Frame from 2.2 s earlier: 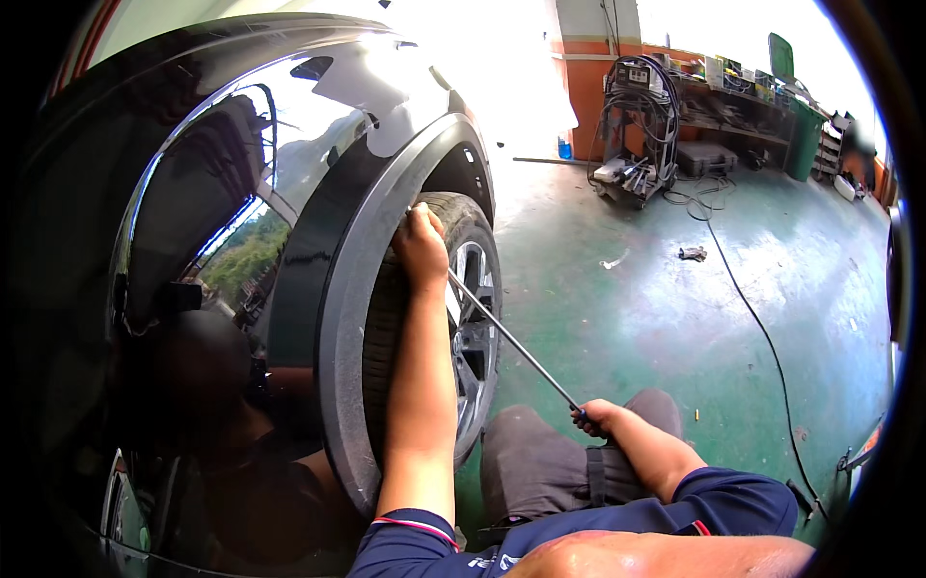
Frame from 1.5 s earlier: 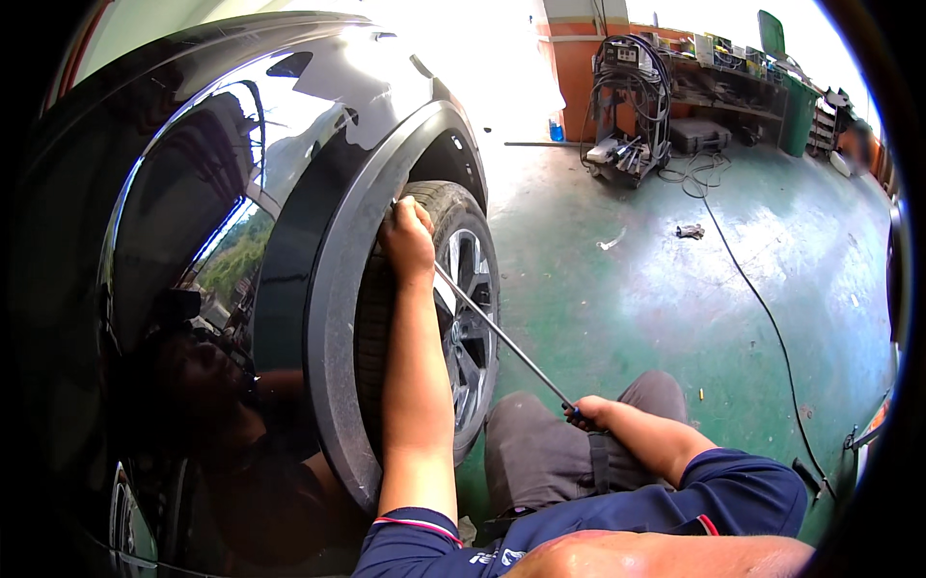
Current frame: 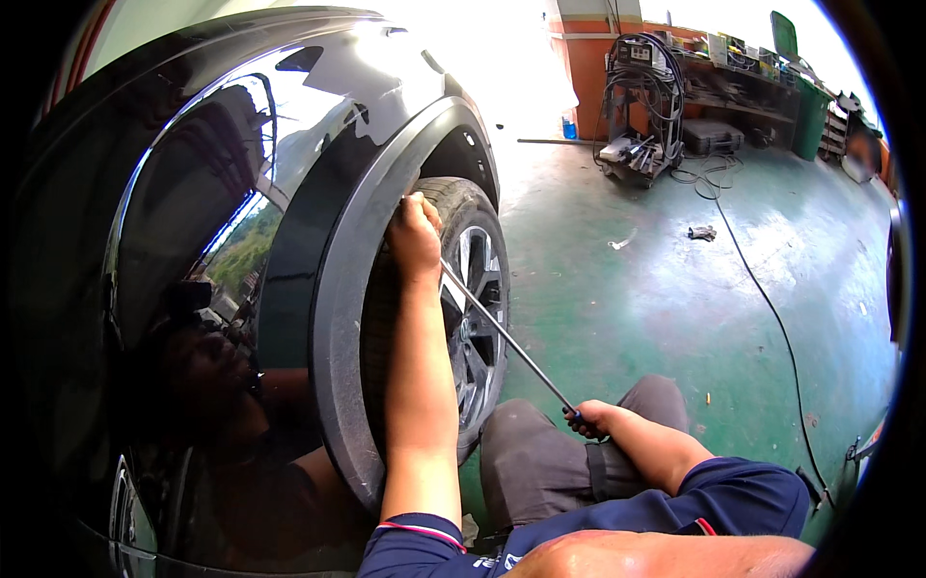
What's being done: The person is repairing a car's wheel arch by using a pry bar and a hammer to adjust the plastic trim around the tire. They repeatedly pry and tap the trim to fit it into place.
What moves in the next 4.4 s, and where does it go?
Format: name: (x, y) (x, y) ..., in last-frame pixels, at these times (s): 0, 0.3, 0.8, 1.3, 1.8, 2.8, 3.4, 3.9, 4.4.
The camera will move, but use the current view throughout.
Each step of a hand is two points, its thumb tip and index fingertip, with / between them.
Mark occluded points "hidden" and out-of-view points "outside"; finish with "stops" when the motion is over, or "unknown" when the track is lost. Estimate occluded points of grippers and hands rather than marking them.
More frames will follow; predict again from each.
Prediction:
right hand: (562, 415)/(570, 421) (564, 415)/(569, 422) (569, 417)/(573, 422) (570, 419)/(574, 424) (564, 420)/(569, 426) (565, 420)/(572, 425) (567, 415)/(571, 421) (567, 409)/(571, 417) (586, 401)/(588, 407)

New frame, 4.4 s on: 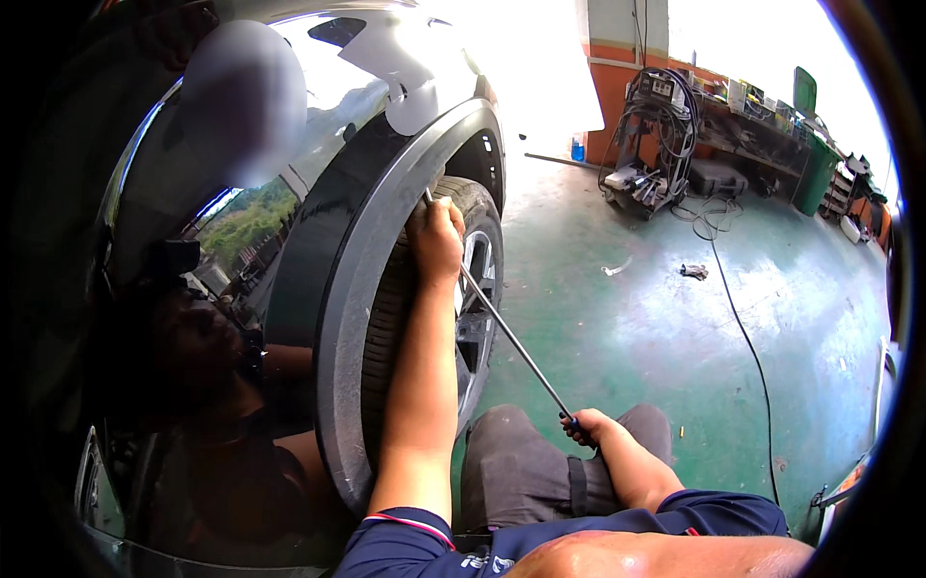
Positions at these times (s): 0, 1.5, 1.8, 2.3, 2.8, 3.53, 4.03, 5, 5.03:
long steel pry bar with black handle: (501, 322) (496, 324) (501, 315) (500, 322) (488, 329) (480, 331) (474, 331) (469, 323) (469, 324)
left hand: (443, 201)/(452, 232) (441, 202)/(447, 230) (443, 203)/(454, 223) (438, 205)/(452, 193) (426, 177)/(439, 209) (426, 176)/(437, 203) (426, 175)/(436, 203) (428, 177)/(448, 184) (428, 178)/(448, 181)
right hand: (563, 420)/(565, 426) (554, 417)/(555, 425) (569, 409)/(572, 416) (566, 414)/(567, 420) (550, 432)/(554, 438) (537, 432)/(547, 440) (531, 440)/(536, 442) stops

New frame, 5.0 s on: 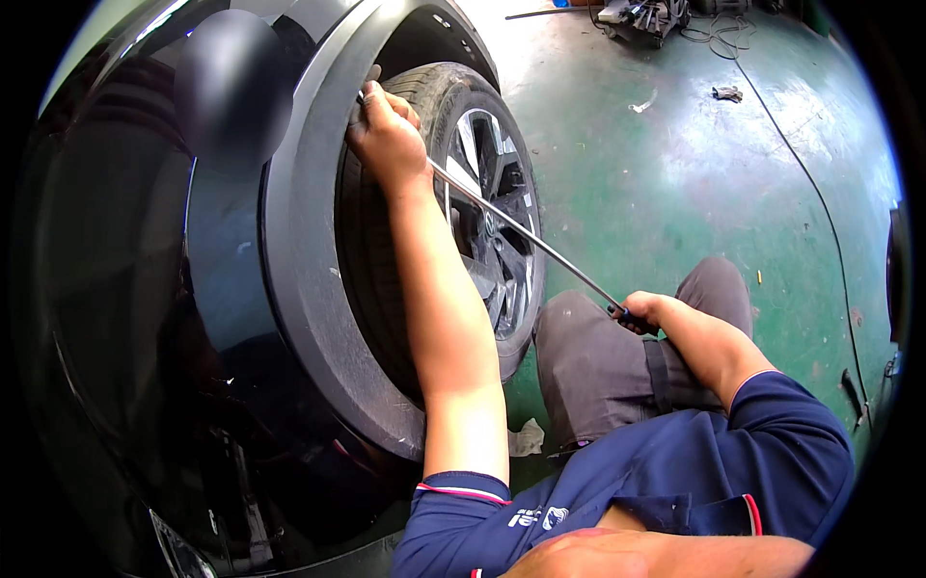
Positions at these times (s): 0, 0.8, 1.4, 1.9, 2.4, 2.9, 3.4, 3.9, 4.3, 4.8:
long steel pry bar with black handle: (496, 212) (495, 218) (503, 212) (515, 204) (518, 204) (517, 210) (515, 203) (514, 215) (493, 216) (486, 218)
left hand: (368, 85)/(393, 77) (372, 89)/(392, 114) (375, 91)/(400, 116) (380, 90)/(406, 117) (384, 93)/(405, 119) (382, 96)/(407, 123) (375, 91)/(407, 119) (369, 89)/(396, 118) (364, 88)/(389, 120) (363, 80)/(388, 112)
right hand: (611, 317)/(614, 322) (611, 313)/(611, 320) (620, 304)/(622, 313) (630, 294)/(630, 300) (628, 294)/(630, 300) (624, 294)/(629, 300) (625, 290)/(630, 297) (615, 296)/(621, 303) (605, 299)/(607, 306) (601, 313)/(605, 320)

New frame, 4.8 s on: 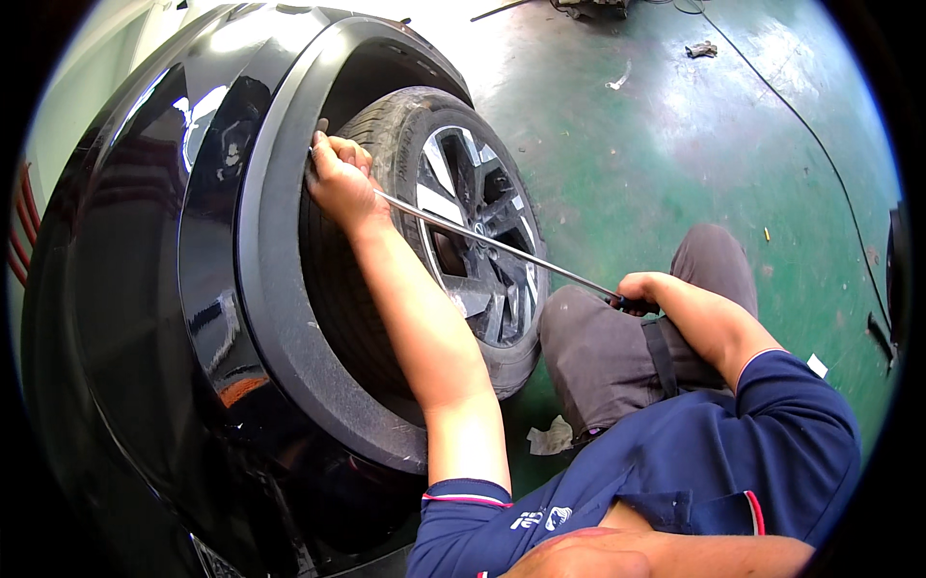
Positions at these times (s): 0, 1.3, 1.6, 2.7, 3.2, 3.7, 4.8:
long steel pry bar with black handle: (469, 234) (470, 228) (470, 226) (475, 218) (479, 215) stops
left hand: (316, 135)/(345, 160) (319, 116)/(339, 131) (316, 118)/(335, 118) (322, 122)/(337, 124) (333, 129)/(348, 125) (334, 128)/(339, 119) (334, 132)/(343, 125)
right hand: (609, 302)/(614, 308) (591, 298)/(589, 304) (592, 294)/(592, 302) (599, 283)/(604, 293) (601, 283)/(609, 294) (608, 270)/(613, 282) (619, 267)/(623, 274)

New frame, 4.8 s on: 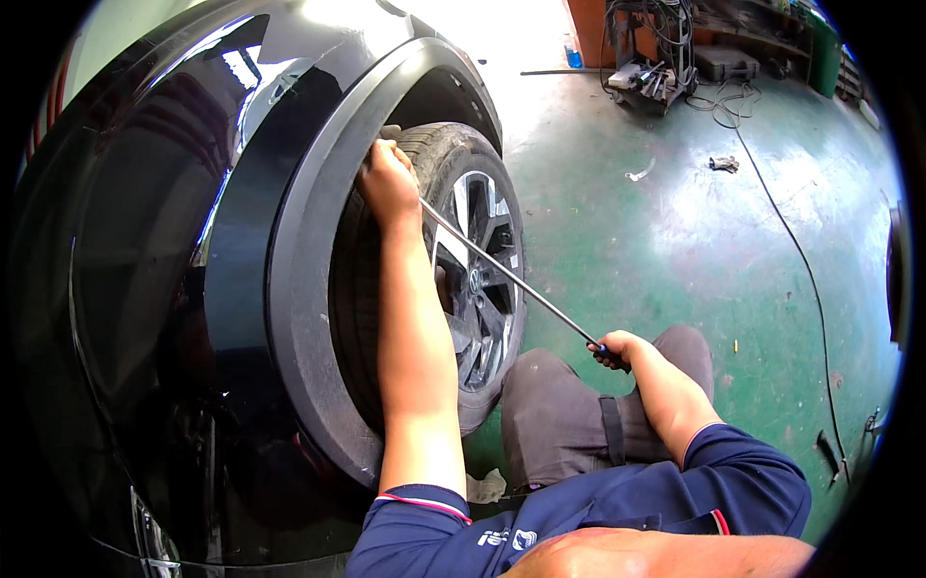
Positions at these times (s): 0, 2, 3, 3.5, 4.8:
long steel pry bar with black handle: (486, 257) (483, 269) (489, 255) (471, 242) (455, 229)
wooden-handled hammer with red and yellow tips: hidden hidden (728, 338) (456, 115) (461, 87)
left hand: (386, 141)/(396, 138) (378, 135)/(392, 142) (373, 133)/(388, 167) (387, 132)/(395, 161) (385, 134)/(388, 163)
right hand: (590, 345)/(593, 352) (579, 354)/(589, 353) (713, 346)/(710, 359) (479, 169)/(474, 190) (444, 158)/(447, 173)

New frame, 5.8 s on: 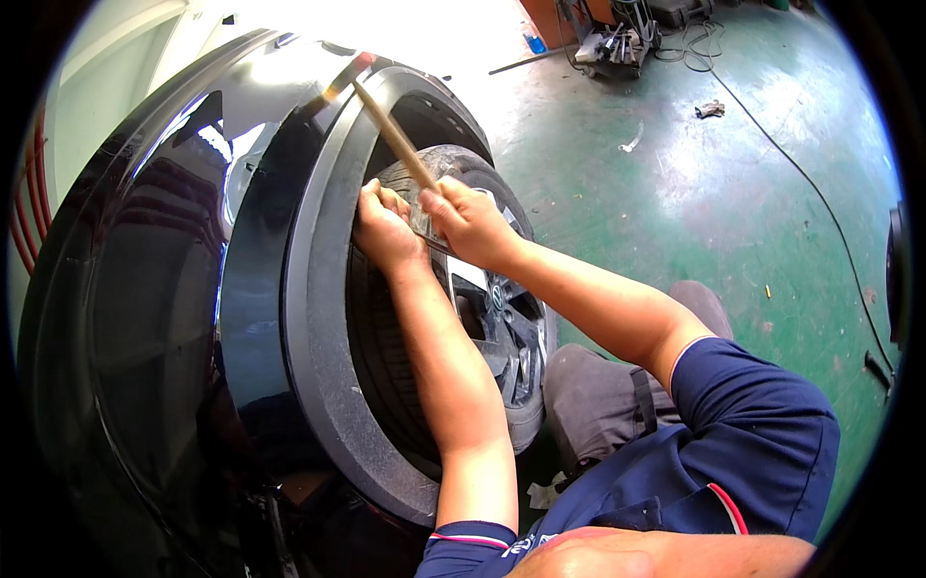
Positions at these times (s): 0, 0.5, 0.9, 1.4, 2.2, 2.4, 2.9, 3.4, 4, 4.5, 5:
long steel pry bar with black handle: (451, 254) (472, 260) (480, 263) (485, 267) (487, 268) (486, 267) (437, 241) (435, 238) (446, 246) (442, 240) (432, 242)
wooden-handled hammer with red and yellow tips: (398, 142) (400, 135) (410, 137) (409, 144) (437, 133) (429, 136) (433, 142) (424, 152) (427, 150) (437, 141) (417, 150)
left hand: (371, 182)/(382, 211) (374, 180)/(385, 209) (377, 177)/(391, 196) (381, 176)/(393, 190) (383, 174)/(394, 191) (384, 176)/(395, 193) (378, 177)/(390, 193) (379, 176)/(387, 194) (382, 173)/(392, 191) (379, 174)/(392, 189) (376, 177)/(385, 195)
right hand: (428, 192)/(436, 209) (423, 188)/(435, 209) (432, 188)/(439, 208) (434, 198)/(441, 215) (443, 198)/(445, 217) (443, 202)/(445, 221) (435, 221)/(441, 241) (438, 212)/(441, 234) (442, 218)/(446, 236) (441, 213)/(443, 233) (430, 221)/(436, 241)

